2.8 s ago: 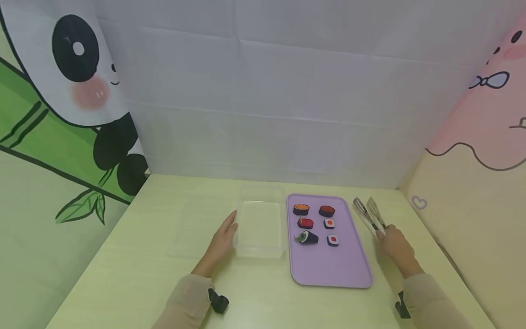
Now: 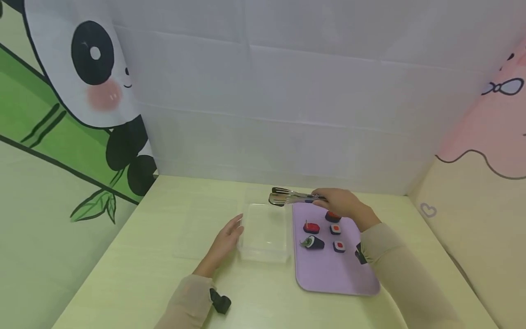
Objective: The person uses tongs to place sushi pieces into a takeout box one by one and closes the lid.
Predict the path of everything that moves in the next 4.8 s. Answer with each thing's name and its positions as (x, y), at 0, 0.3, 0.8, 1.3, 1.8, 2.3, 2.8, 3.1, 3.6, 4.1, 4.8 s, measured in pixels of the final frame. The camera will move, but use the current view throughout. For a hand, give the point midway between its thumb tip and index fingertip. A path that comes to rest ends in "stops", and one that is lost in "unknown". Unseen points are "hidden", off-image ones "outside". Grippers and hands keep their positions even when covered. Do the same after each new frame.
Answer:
metal tongs: (302, 197) (288, 200) (280, 204) (292, 199) (332, 212) (339, 224) (336, 220) (331, 210) (302, 206) (281, 213) (281, 213)
orange-topped oval sushi: (278, 197) (265, 202) (257, 208) stops
red sushi with green garnish: (311, 228) (311, 228) (311, 228) (311, 228) (311, 228) (312, 228) (311, 221) (304, 209) (275, 207) (257, 218) (258, 223)
right hand: (305, 199) (290, 200) (280, 203) (293, 201) (336, 211) (341, 225) (339, 221) (335, 210) (305, 205) (283, 212) (285, 214)

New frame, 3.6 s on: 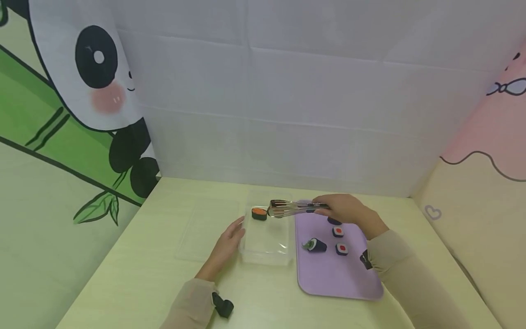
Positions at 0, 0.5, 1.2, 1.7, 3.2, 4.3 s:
metal tongs: (303, 207) (283, 215) (283, 215) (317, 212) (344, 242) (290, 224)
red sushi with green garnish: (277, 209) (258, 220) (260, 225) stops
cone-shaped sushi hand roll: (316, 246) (316, 246) (316, 246) (316, 246) (317, 243) (264, 229)
right hand: (307, 207) (284, 214) (287, 216) (321, 213) (350, 241) (295, 225)

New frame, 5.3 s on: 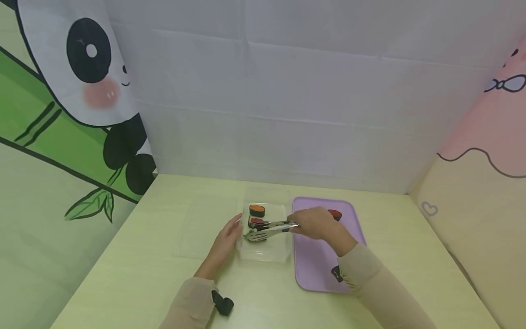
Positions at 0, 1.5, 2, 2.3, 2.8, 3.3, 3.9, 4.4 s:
metal tongs: (279, 228) (359, 214) (346, 205) (328, 198) (303, 199) (301, 201) (321, 197) (355, 215)
dark red oval sushi: (334, 215) (333, 214) (320, 205) (302, 199) (279, 201) (278, 204) (281, 213) (281, 213)
right hand: (286, 229) (360, 215) (350, 206) (335, 200) (308, 199) (304, 200) (326, 199) (358, 216)

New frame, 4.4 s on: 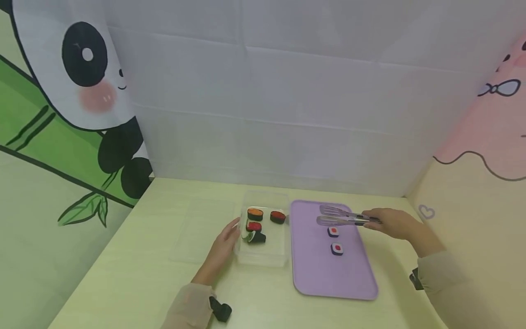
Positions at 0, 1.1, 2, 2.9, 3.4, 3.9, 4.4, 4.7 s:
metal tongs: (352, 218) (357, 229) (313, 213) (316, 211) (349, 224) (368, 244) (369, 248) (359, 240)
square maki with orange center: (333, 231) (330, 228) (285, 213) (280, 230) stops
square maki with red center: (337, 249) (337, 249) (337, 249) (337, 249) (337, 249) (337, 249) (338, 248) (329, 238)
right hand: (355, 220) (360, 231) (318, 215) (319, 212) (351, 226) (369, 245) (370, 250) (360, 241)

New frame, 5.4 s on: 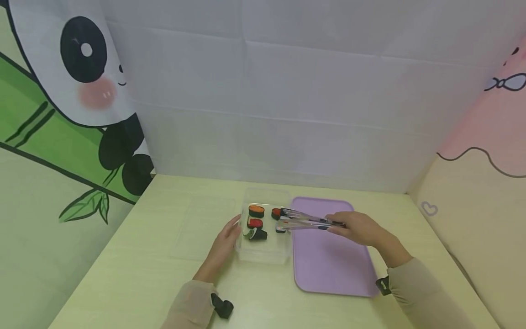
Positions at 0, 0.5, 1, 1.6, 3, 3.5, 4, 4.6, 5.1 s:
metal tongs: (316, 223) (312, 225) (321, 217) (340, 208) (384, 236) (382, 238) stops
square maki with red center: (286, 223) (281, 230) (280, 240) stops
right hand: (320, 224) (316, 226) (325, 222) (340, 216) (378, 240) (378, 243) (375, 243) (374, 242) (375, 231)

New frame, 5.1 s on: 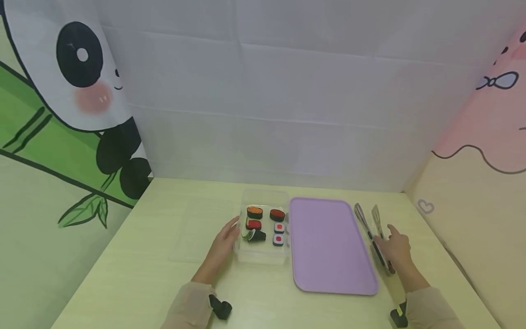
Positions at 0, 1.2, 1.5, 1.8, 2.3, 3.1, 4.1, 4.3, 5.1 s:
clear plastic box lid: (198, 230) (198, 230) (198, 230) (198, 230) (198, 232) (189, 247) (224, 218) (241, 215) (276, 203)
left hand: (231, 221) (176, 221) (175, 223) (179, 228) (177, 231) (164, 233) (202, 208) (215, 207) (244, 198)
right hand: (372, 229) (216, 213) (206, 223) (205, 232) (208, 236) (202, 235) (242, 205) (256, 205) (294, 201)

